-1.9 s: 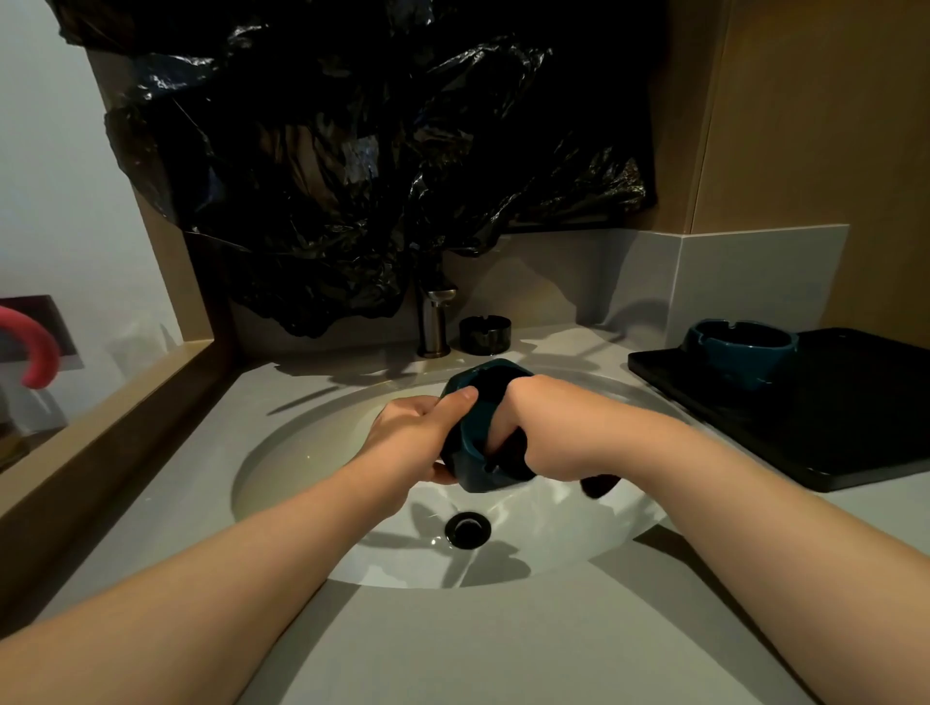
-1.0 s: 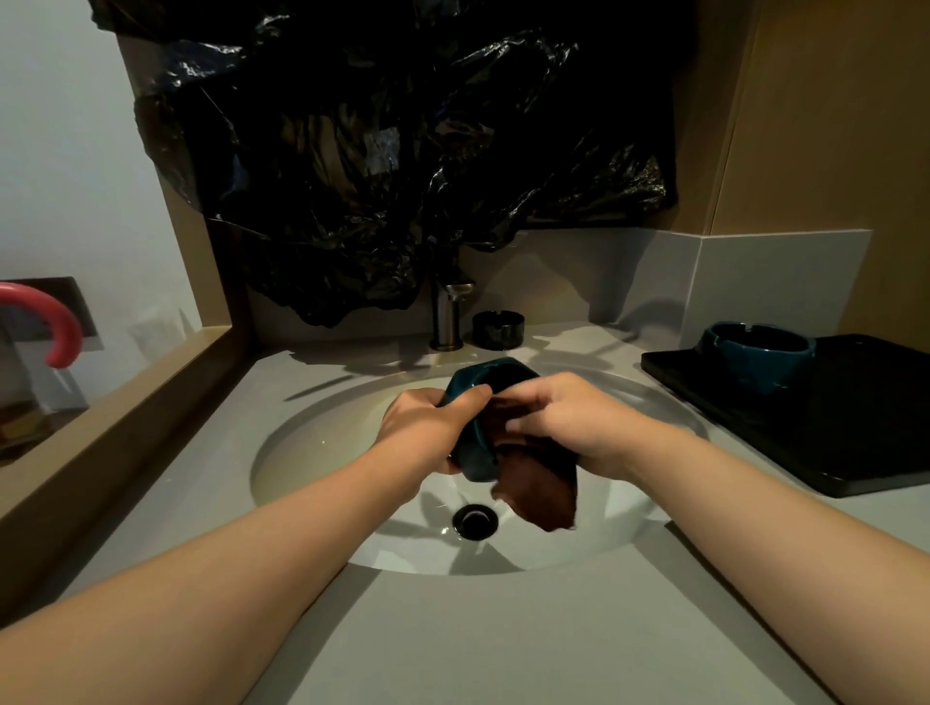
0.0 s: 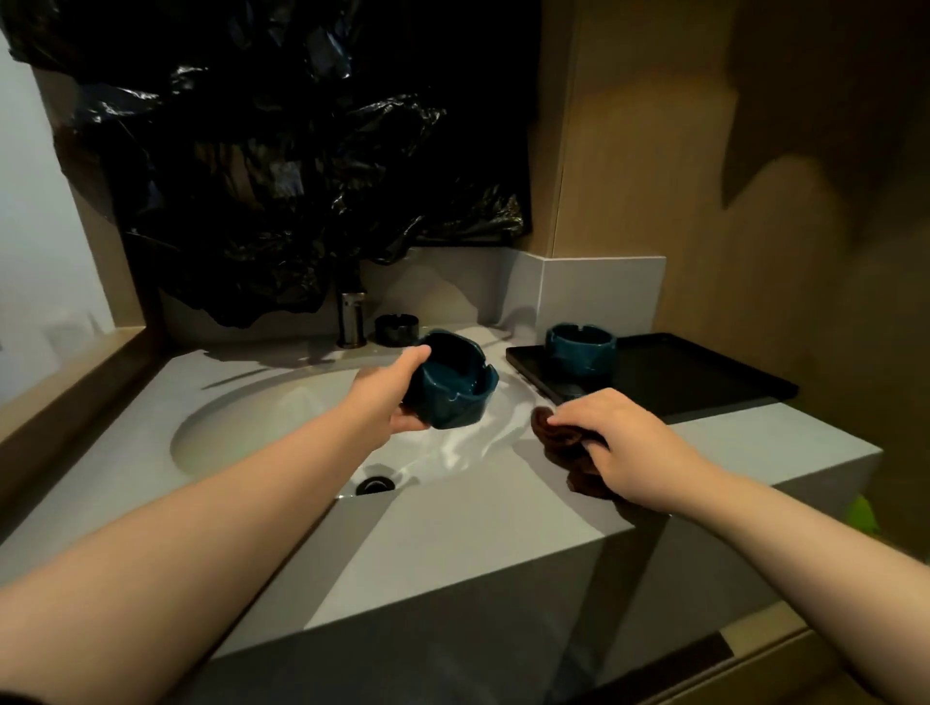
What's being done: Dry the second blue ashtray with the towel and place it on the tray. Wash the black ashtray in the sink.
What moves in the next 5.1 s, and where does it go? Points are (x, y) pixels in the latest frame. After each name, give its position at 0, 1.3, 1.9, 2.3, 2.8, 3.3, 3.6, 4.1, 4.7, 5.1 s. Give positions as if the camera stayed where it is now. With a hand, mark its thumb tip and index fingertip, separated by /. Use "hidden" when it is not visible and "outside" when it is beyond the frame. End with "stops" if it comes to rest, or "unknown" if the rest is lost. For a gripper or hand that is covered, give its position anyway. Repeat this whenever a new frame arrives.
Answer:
blue ashtray: (452, 379) (665, 350) (643, 349) (641, 347) stops
black ashtray: (397, 330) (397, 330) (397, 330) (397, 330) (397, 330) (397, 330) (391, 329) (388, 346) (358, 383) (357, 379)
left hand: (433, 349)/(420, 367) (535, 368)/(522, 352) (538, 370)/(528, 353) (538, 370)/(528, 355) (425, 366)/(418, 347) (342, 393)/(336, 372) (353, 403)/(348, 380) (330, 365)/(332, 379) (334, 369)/(343, 376) (334, 366)/(340, 371)
right hand: (577, 437)/(539, 409) (680, 335)/(704, 348) (666, 328)/(683, 345) (633, 349)/(662, 341) (537, 319)/(551, 288) (389, 324)/(424, 314) (371, 328)/(417, 308) (371, 344)/(410, 315) (350, 363)/(376, 309) (371, 256)/(375, 242)

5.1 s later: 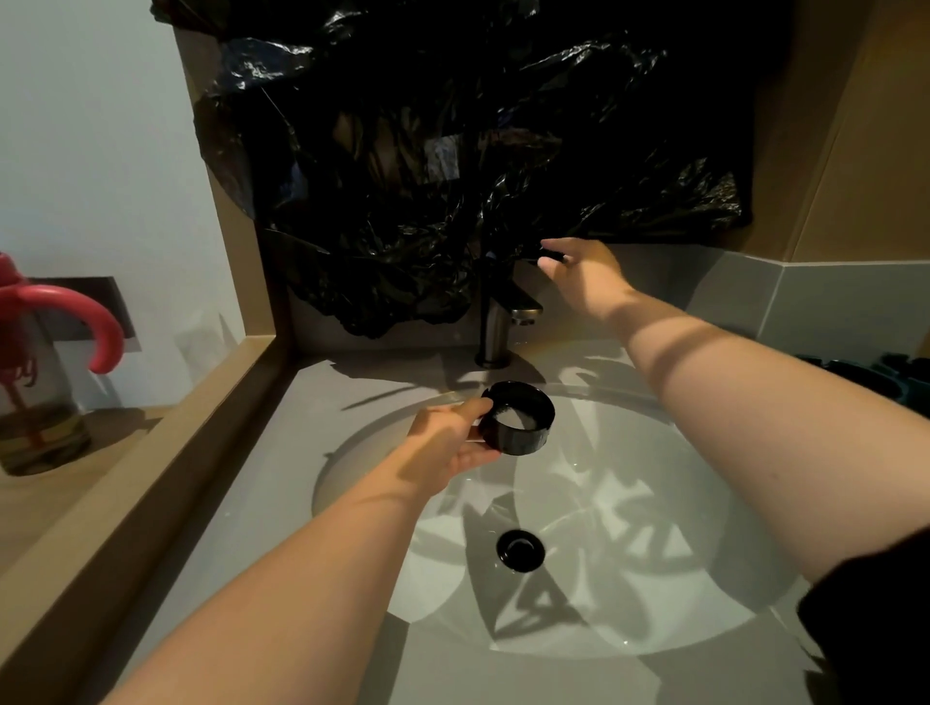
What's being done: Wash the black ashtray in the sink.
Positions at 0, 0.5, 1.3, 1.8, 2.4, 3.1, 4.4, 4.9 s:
black ashtray: (516, 417) (519, 415) (518, 419) (508, 404) (514, 422) (515, 415) (520, 411) (532, 406)
left hand: (490, 400)/(496, 406) (494, 397)/(494, 402) (492, 402)/(493, 408) (484, 403)/(483, 399) (487, 396)/(492, 406) (493, 423)/(488, 391) (513, 408)/(497, 379) (519, 418)/(496, 382)
right hand: (541, 257)/(541, 238) (549, 260)/(535, 251) (536, 247)/(534, 238) (560, 381)/(555, 386) (532, 427)/(520, 427) (537, 417)/(528, 389) (555, 407)/(539, 396) (556, 405)/(550, 398)

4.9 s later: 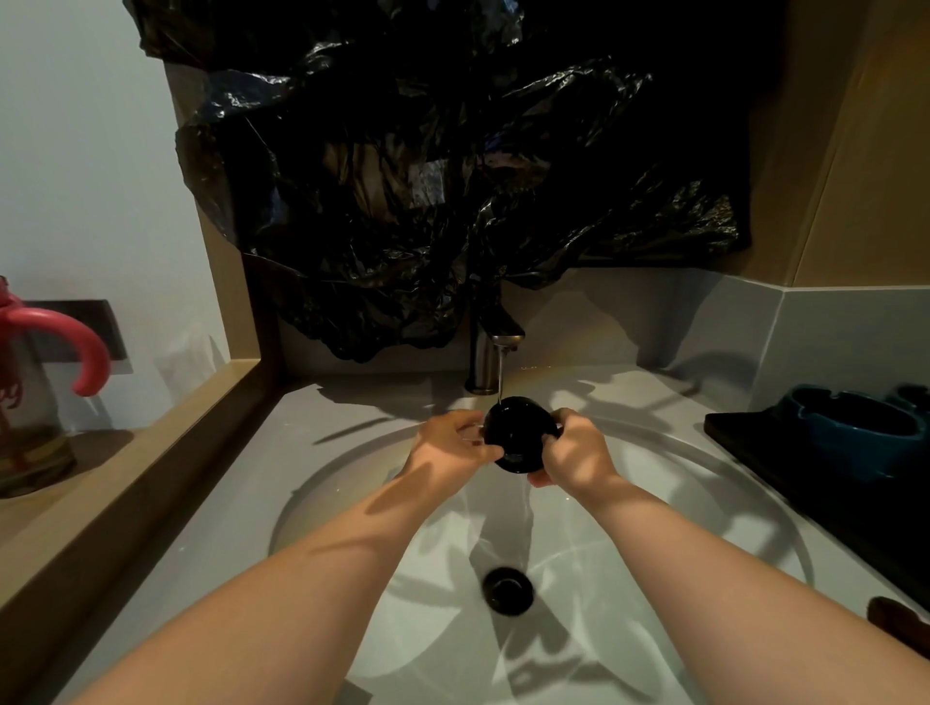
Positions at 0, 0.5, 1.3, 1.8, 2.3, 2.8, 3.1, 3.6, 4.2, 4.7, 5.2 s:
black ashtray: (520, 435) (506, 435) (493, 440) (496, 440) (501, 435) (503, 436) (500, 433) (498, 434) (501, 435) (508, 451) (502, 446)
left hand: (503, 448)/(482, 410) (477, 426)/(480, 434) (467, 417)/(473, 434) (472, 419)/(480, 433) (477, 417)/(483, 432) (482, 420)/(485, 423) (474, 415)/(477, 421) (476, 415)/(473, 420) (474, 418)/(472, 422) (472, 419)/(481, 434) (471, 434)/(475, 429)
right hand: (544, 434)/(538, 427) (536, 424)/(528, 419) (535, 461)/(487, 452) (534, 456)/(501, 451) (528, 459)/(484, 431) (527, 462)/(480, 426) (543, 457)/(491, 447) (509, 481)/(469, 460) (532, 462)/(490, 455) (524, 450)/(522, 466) (526, 430)/(509, 430)

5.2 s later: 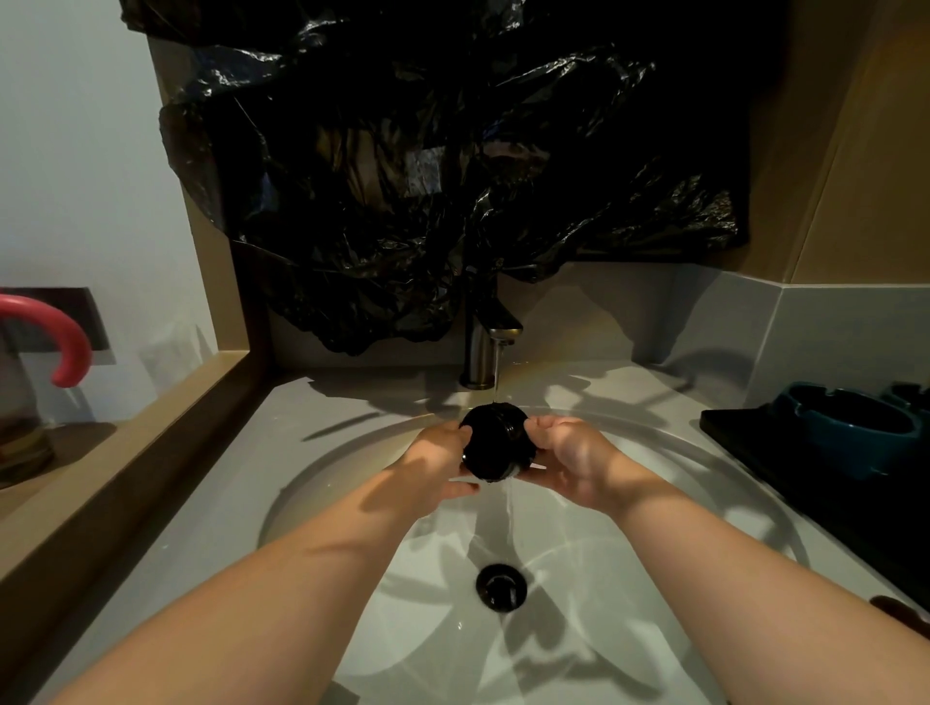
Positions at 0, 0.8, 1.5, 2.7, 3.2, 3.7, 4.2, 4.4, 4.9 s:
left hand: (465, 429)/(469, 425) (473, 418)/(473, 435) (473, 456)/(478, 409) (479, 450)/(474, 439) (477, 417)/(479, 449) (464, 433)/(468, 413) (478, 433)/(468, 418) (474, 418)/(467, 431) (462, 402)/(470, 433)
right hand: (521, 425)/(505, 425) (518, 418)/(520, 429) (499, 443)/(488, 411) (506, 426)/(518, 410) (526, 419)/(527, 440) (521, 432)/(521, 419) (504, 417)/(518, 392) (509, 417)/(511, 432) (517, 444)/(509, 427)

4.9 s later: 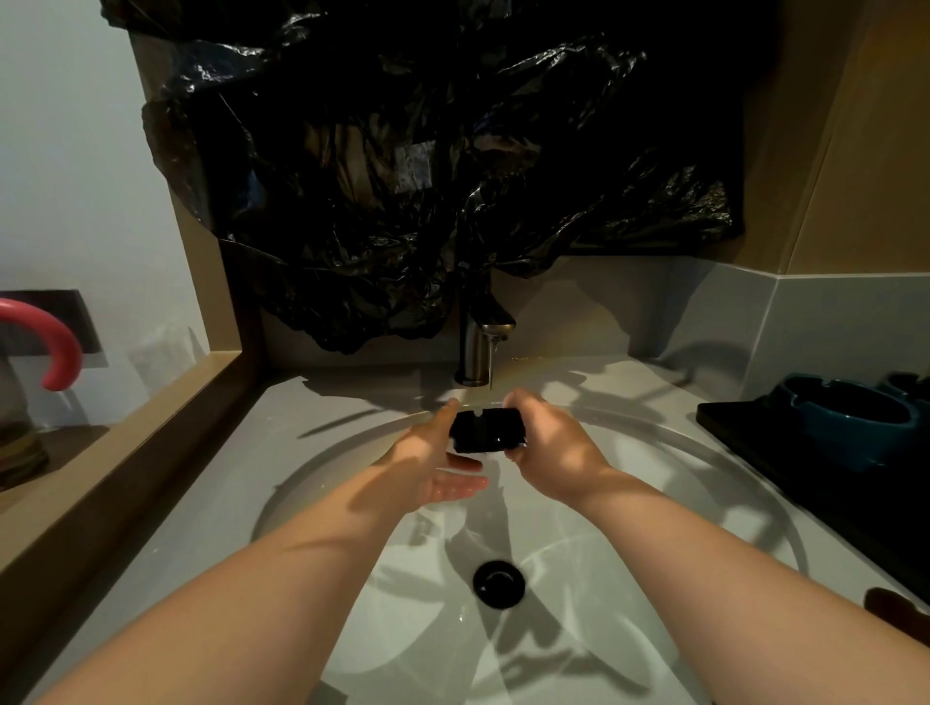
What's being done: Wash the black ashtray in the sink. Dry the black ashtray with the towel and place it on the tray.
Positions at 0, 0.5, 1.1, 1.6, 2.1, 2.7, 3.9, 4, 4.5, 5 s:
brown towel: (898, 611) (898, 611) (898, 611) (898, 611) hidden hidden (859, 587) (854, 587) (700, 501) (634, 532)
black ashtray: (488, 430) (491, 427) (493, 429) (496, 448) (492, 402) (495, 414) (563, 523) (565, 523) (512, 471) (535, 465)
left hand: (457, 399)/(465, 430) (472, 435)/(470, 412) (467, 402)/(466, 404) (481, 430)/(478, 449) (490, 421)/(476, 397) (479, 425)/(478, 393) (559, 518)/(524, 510) (561, 518)/(525, 512) (493, 449)/(468, 464) (512, 443)/(496, 428)
right hand: (512, 441)/(504, 423) (531, 411)/(511, 417) (520, 439)/(496, 450) (531, 437)/(513, 456) (552, 297)/(533, 223) (555, 328)/(527, 259) (865, 653)/(896, 579) (859, 641)/(877, 587) (647, 448)/(650, 439) (574, 525)/(562, 505)

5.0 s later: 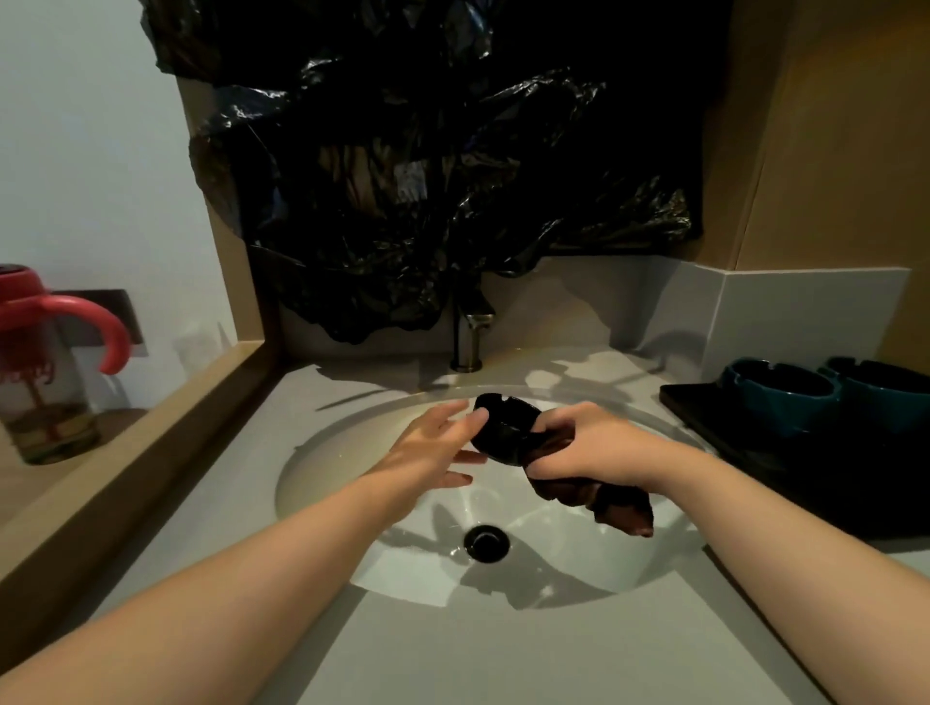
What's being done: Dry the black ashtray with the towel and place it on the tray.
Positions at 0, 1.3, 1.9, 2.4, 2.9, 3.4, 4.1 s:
brown towel: (593, 488) (583, 462) (546, 415) (567, 441) (558, 441) (556, 423) (606, 484)
black ashtray: (507, 429) (507, 439) (507, 452) (503, 436) (496, 424) (505, 429) (529, 436)
left hand: (488, 410)/(478, 402) (503, 444)/(504, 403) (510, 449)/(510, 424) (506, 440)/(503, 403) (498, 439)/(495, 404) (504, 446)/(505, 409) (523, 464)/(510, 396)
right hand: (535, 474)/(527, 459) (541, 412)/(520, 396) (529, 431)/(509, 424) (524, 420)/(508, 407) (520, 423)/(508, 399) (531, 405)/(514, 396) (548, 446)/(537, 415)

